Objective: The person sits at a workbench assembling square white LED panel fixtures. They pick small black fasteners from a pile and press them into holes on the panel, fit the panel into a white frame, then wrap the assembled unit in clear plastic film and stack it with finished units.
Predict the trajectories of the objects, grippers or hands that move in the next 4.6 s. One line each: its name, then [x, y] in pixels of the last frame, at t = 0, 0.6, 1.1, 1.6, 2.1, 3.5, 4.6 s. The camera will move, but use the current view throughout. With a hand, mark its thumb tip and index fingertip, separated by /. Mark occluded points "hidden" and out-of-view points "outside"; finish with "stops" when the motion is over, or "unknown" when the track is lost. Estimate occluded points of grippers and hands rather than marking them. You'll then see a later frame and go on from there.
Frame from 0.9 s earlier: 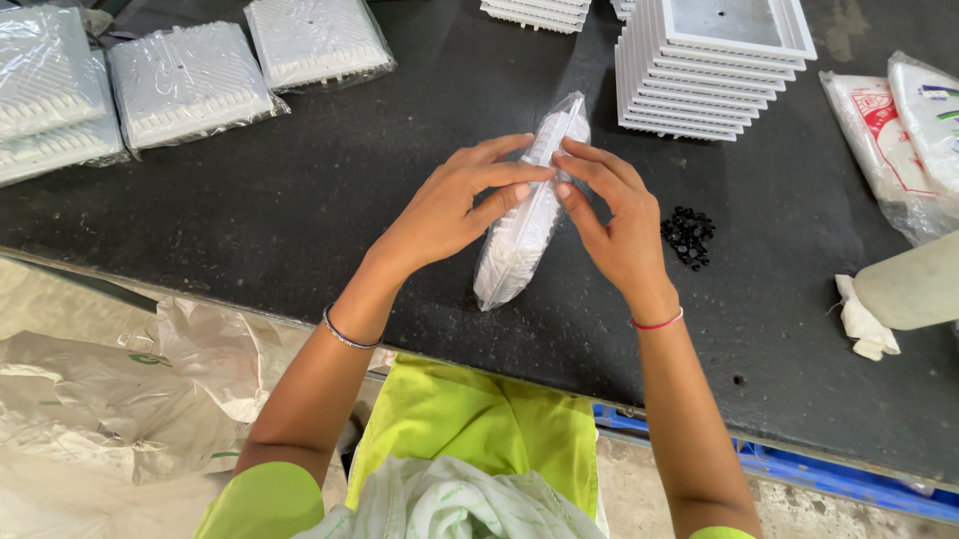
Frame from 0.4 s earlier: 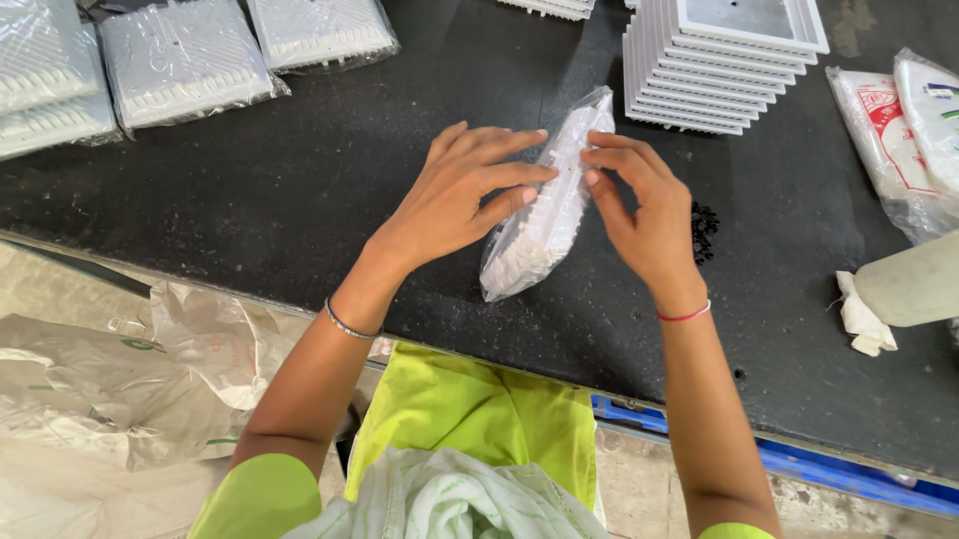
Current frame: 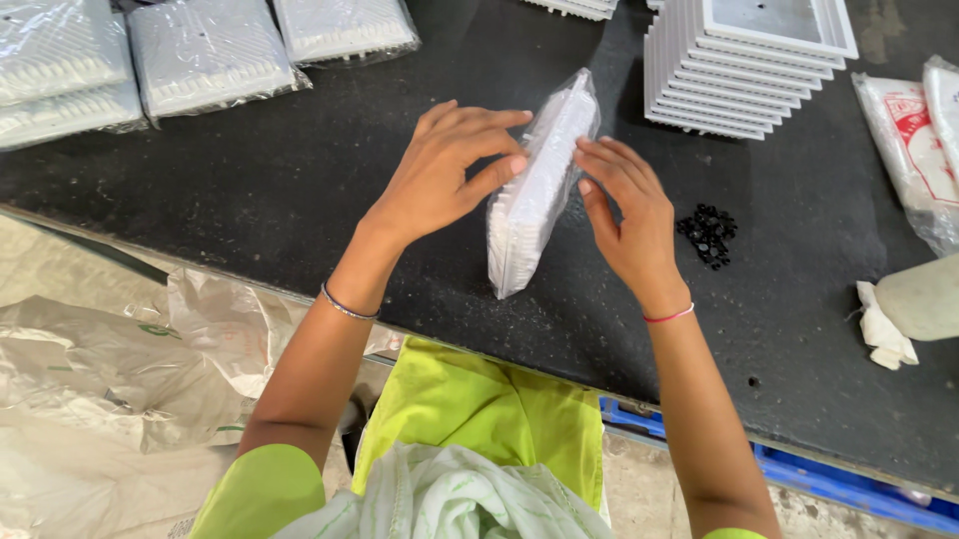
white panel unit in clear plastic wrap: [541, 186] [527, 168] [541, 171] [493, 185] [528, 174] [520, 203] [519, 212]
left hand: [519, 170]/[518, 159] [505, 154]/[519, 132] [518, 164]/[527, 153] [486, 115]/[452, 125] [543, 135]/[502, 107] [503, 183]/[514, 162] [512, 205]/[526, 171]
right hand: [582, 187]/[577, 163] [541, 172]/[539, 152] [562, 179]/[568, 170] [567, 187]/[559, 184] [626, 170]/[611, 150] [549, 205]/[552, 179] [542, 217]/[540, 190]

